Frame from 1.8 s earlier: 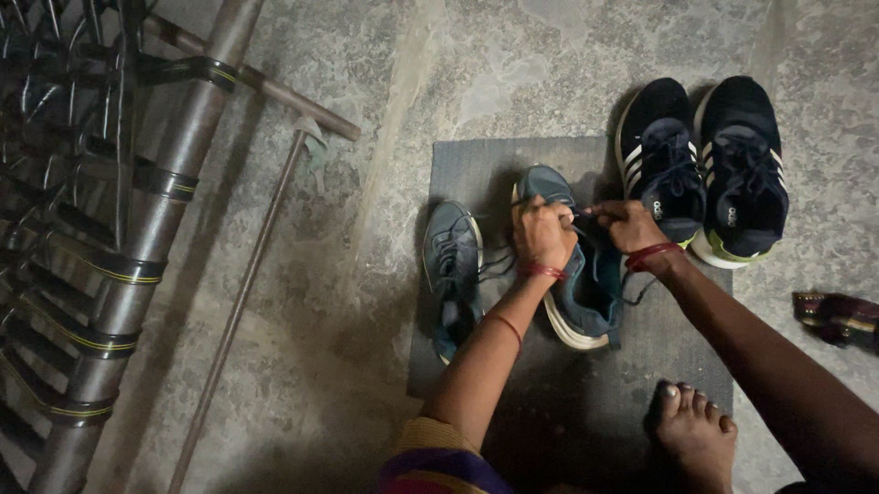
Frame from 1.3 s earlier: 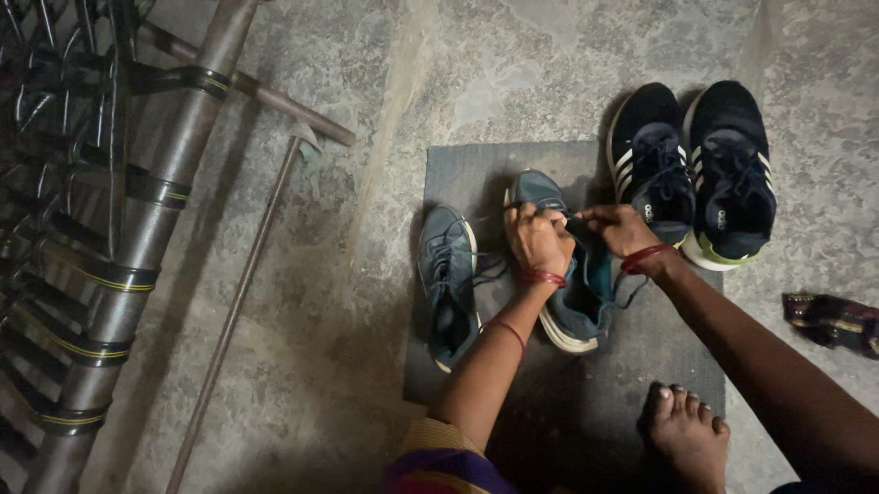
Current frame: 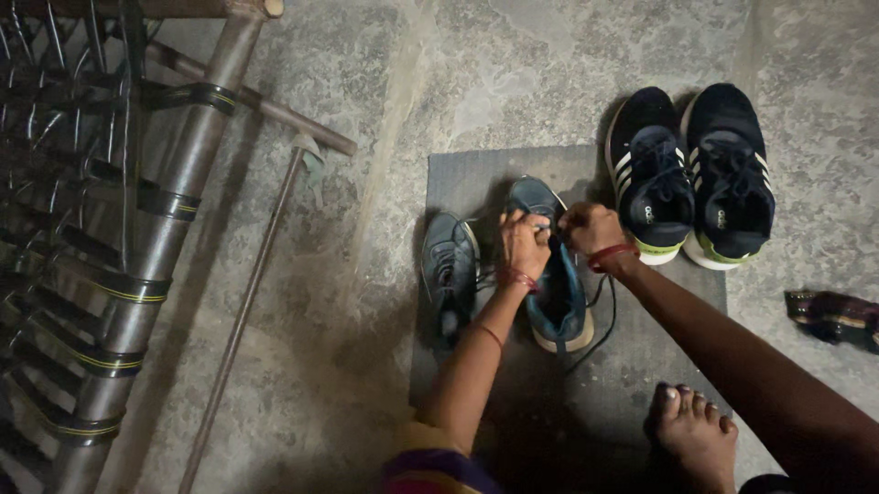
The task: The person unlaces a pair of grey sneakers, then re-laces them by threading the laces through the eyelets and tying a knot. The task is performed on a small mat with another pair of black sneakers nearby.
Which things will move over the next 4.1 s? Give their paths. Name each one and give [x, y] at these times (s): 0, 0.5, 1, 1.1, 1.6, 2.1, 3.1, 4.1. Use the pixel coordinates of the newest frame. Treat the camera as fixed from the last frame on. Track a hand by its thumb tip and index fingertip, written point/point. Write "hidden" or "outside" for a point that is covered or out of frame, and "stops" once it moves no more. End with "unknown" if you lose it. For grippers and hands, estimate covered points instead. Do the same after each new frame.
dark grey shoelace: [560, 209] [576, 220] [585, 222] [595, 220] [596, 230] [600, 235] [595, 243] [576, 229]
left hand: [548, 228]/[546, 223] [559, 236]/[553, 211] [563, 244]/[562, 220] [563, 242]/[561, 219] [563, 242]/[563, 216] [521, 210]/[520, 188] [544, 222]/[545, 195] [536, 245]/[539, 239]
right hand: [569, 223]/[566, 221] [587, 229]/[590, 217] [656, 248]/[661, 227] [679, 299]/[684, 284] [674, 393]/[685, 391] [682, 356]/[685, 347] [639, 266]/[651, 260] [616, 297]/[608, 275]

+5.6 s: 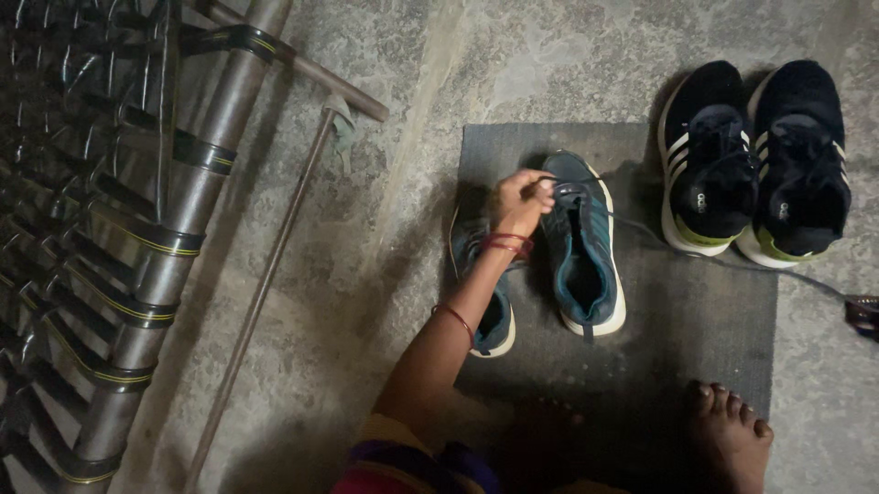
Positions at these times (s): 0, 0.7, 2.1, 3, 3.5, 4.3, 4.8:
grey and teal sneaker: [582, 244] [584, 243] [599, 253] stops
dark grey shoelace: [599, 207] [599, 225] [589, 217] [589, 217] [590, 214] [587, 221] [572, 214]
left hand: [547, 186]/[552, 177] [581, 218]/[557, 210] [572, 218]/[579, 212] [579, 215]/[587, 210] [585, 218]/[583, 211] [557, 212]/[555, 199] [235, 80]/[232, 69]
right hand: [712, 400]/[717, 397] [711, 392]/[723, 399] [703, 401]/[714, 396] [611, 223]/[605, 216] [606, 220]/[600, 213] [587, 318]/[604, 269] [591, 316]/[610, 273]

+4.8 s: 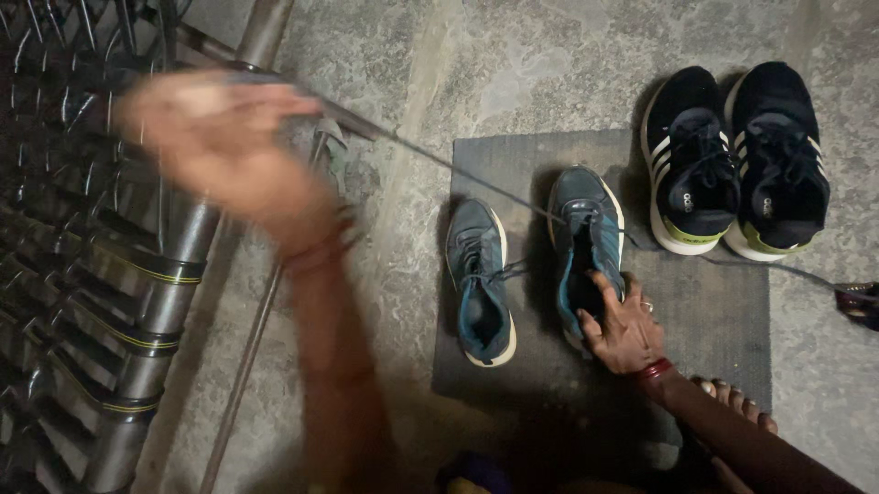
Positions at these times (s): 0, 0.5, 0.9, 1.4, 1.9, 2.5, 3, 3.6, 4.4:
dark grey shoelace: [543, 213] [521, 257] [540, 235] [597, 232] [597, 248] [616, 266] [580, 279] [581, 227] [572, 218]
left hand: [221, 106]/[218, 96] [244, 280]/[249, 270] [421, 376]/[460, 333] [578, 246]/[559, 201] [604, 252]/[563, 201] [602, 250]/[566, 199] [585, 244]/[573, 231] [571, 220]/[564, 214] [532, 194]/[555, 207]
right hand: [581, 315]/[596, 272] [574, 312]/[586, 261] [564, 266]/[561, 235] [642, 221]/[612, 227] [610, 261]/[593, 268] [664, 271]/[650, 276] [615, 418]/[562, 395] [621, 239]/[620, 219] [607, 219]/[618, 220]

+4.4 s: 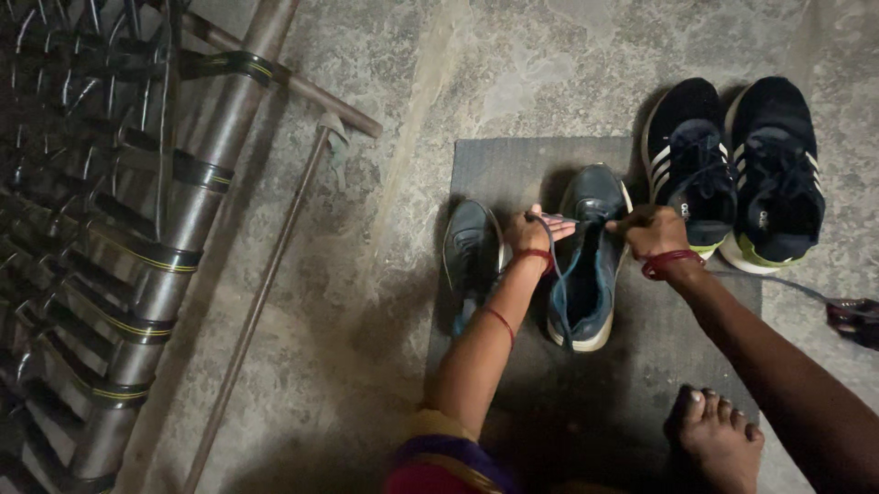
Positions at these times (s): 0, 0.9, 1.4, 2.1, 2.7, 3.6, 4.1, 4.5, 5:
dark grey shoelace: [574, 222] [587, 221] [577, 219] [577, 220] [596, 229] [565, 223] [566, 227] stops
left hand: [535, 197]/[557, 211] [562, 203]/[576, 223] [543, 206]/[552, 216] [507, 205]/[515, 197] [545, 260]/[556, 252] [482, 238]/[486, 236] [597, 340]/[599, 287] [596, 328]/[602, 316] [598, 329]/[601, 319]
right hand: [610, 225]/[620, 227] [616, 230]/[611, 224] [644, 238]/[644, 229] [695, 405]/[703, 396] [688, 351]/[686, 326] [658, 369]/[637, 345] [627, 348]/[616, 333] [634, 340]/[619, 320] [618, 343]/[617, 326]

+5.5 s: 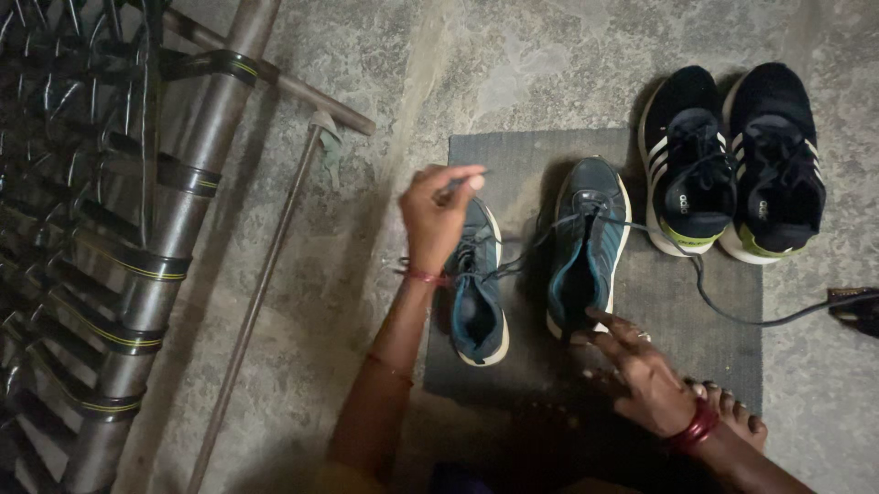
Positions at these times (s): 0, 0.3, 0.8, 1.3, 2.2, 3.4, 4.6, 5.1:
dark grey shoelace: [569, 218] [573, 216] [577, 218] [588, 221] [599, 227] [610, 228] [629, 230] [643, 238]
left hand: [478, 186]/[479, 176] [544, 216]/[545, 209] [565, 219]/[565, 215] [567, 216]/[576, 215] [581, 224]/[588, 225] [597, 230]/[599, 229] [601, 248]/[585, 247] [600, 246]/[581, 247]
right hand: [608, 381]/[575, 331] [589, 378]/[570, 335] [599, 381]/[570, 333] [609, 329]/[601, 294] [631, 240]/[622, 232] [629, 234]/[618, 231] [669, 246]/[665, 246] [688, 393]/[704, 386]

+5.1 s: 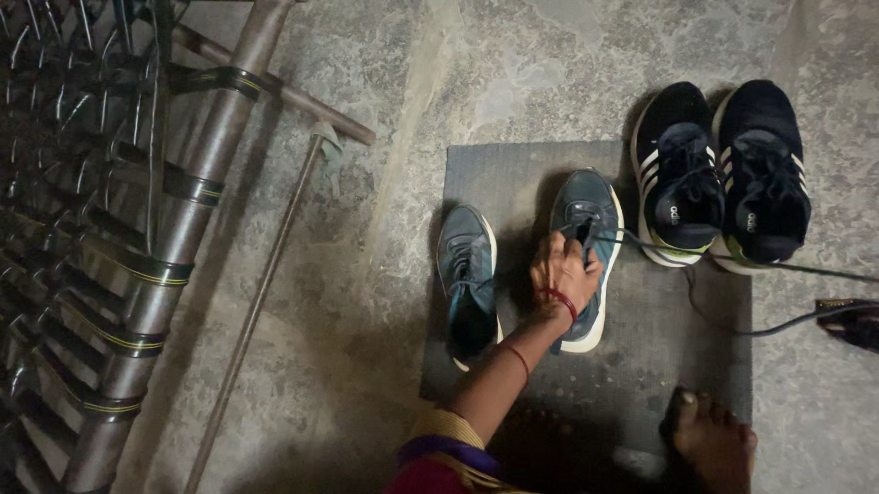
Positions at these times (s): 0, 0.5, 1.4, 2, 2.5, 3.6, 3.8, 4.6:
dark grey shoelace: [639, 244] [644, 246] [634, 262] [617, 258] [611, 257] [625, 246] [632, 260] [657, 282]
left hand: [594, 254]/[575, 255] [601, 252]/[583, 255] [607, 254]/[585, 252] [606, 259]/[587, 254] [601, 262]/[588, 251] [602, 243]/[594, 246] [600, 244]/[591, 246] [577, 280]/[583, 261]
right hand: [686, 400]/[702, 393] [692, 405]/[701, 399] [648, 278]/[641, 257] [619, 252]/[615, 243] [622, 256]/[614, 245] [630, 263]/[625, 250] [646, 277]/[636, 264] [813, 419]/[792, 411]

